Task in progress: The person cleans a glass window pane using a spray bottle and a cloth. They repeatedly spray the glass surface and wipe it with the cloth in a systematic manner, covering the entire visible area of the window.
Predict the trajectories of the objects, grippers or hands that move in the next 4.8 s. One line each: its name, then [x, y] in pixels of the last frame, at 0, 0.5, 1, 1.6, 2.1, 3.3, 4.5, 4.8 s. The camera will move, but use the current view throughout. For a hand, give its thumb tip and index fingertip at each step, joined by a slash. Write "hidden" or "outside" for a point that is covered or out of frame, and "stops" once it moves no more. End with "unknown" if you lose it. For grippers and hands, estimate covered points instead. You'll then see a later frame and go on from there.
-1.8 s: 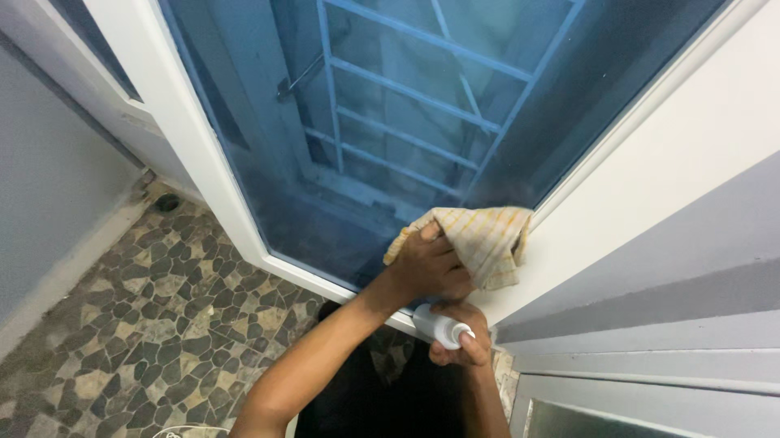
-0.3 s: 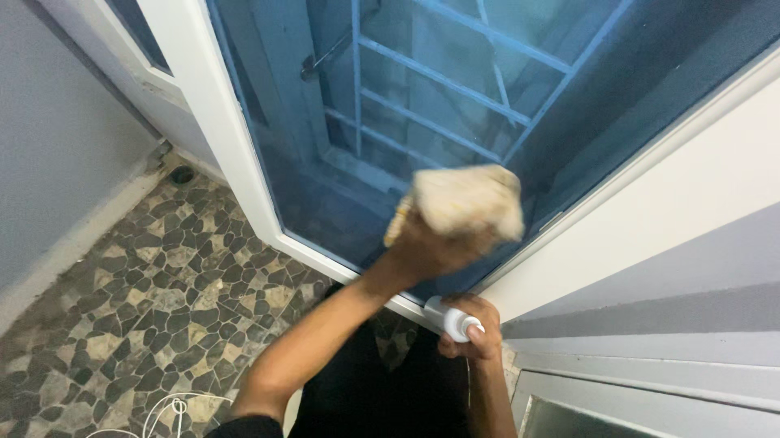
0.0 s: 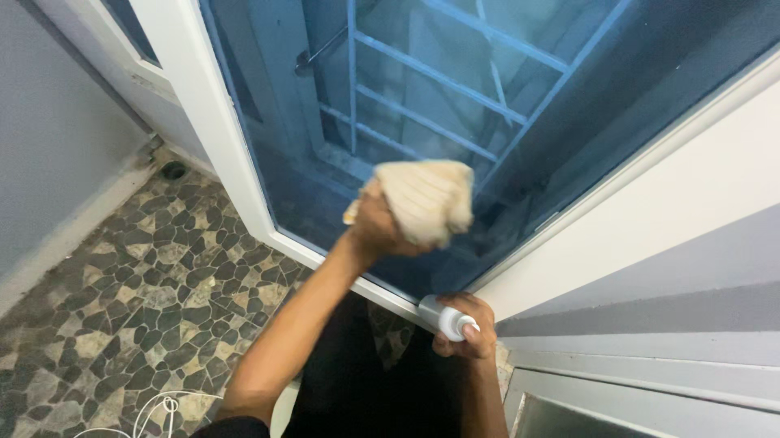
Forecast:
cream cloth with yellow checks: [420, 201] [342, 140] [273, 111] [479, 219] [321, 98] [449, 209] [240, 117] [494, 235]
left hand: [429, 229]/[427, 208] [403, 193]/[390, 167] [324, 167]/[294, 120] [476, 245]/[481, 215] [389, 172]/[368, 132] [453, 225]/[456, 195] [306, 164]/[266, 128] [485, 257]/[490, 239]
right hand: [436, 326]/[467, 327] [431, 329]/[461, 325] [435, 330]/[463, 321] [432, 325]/[461, 322] [428, 325]/[454, 319] stops

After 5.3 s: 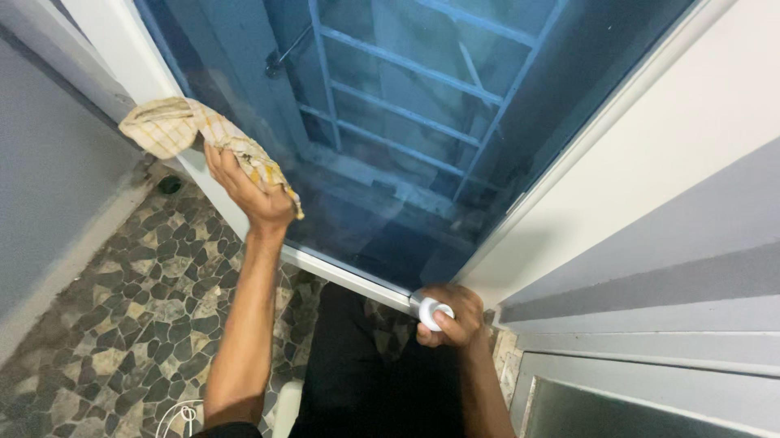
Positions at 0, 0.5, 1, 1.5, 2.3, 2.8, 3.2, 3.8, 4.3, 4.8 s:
cream cloth with yellow checks: [207, 134] [447, 222] [262, 97] [231, 99] [243, 86] [505, 179] [163, 59] [434, 160] [347, 131] [159, 51]
left hand: [272, 176]/[234, 148] [452, 239]/[457, 219] [342, 162]/[320, 125] [291, 144]/[255, 104] [299, 144]/[252, 89] [498, 221]/[507, 189] [248, 118]/[195, 68] [446, 198]/[441, 169] [390, 182]/[367, 147] [260, 117]/[205, 73]

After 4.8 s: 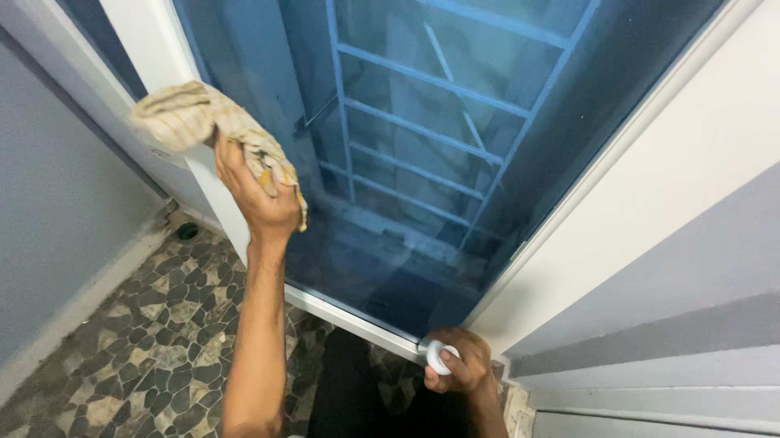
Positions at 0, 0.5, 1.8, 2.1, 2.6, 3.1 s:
cream cloth with yellow checks: [219, 124] [494, 236] [313, 77] [536, 177] [218, 124] [493, 236]
left hand: [295, 176]/[253, 140] [492, 271]/[499, 255] [382, 155]/[359, 100] [537, 243]/[538, 216] [283, 168]/[241, 130] [510, 281]/[519, 246]

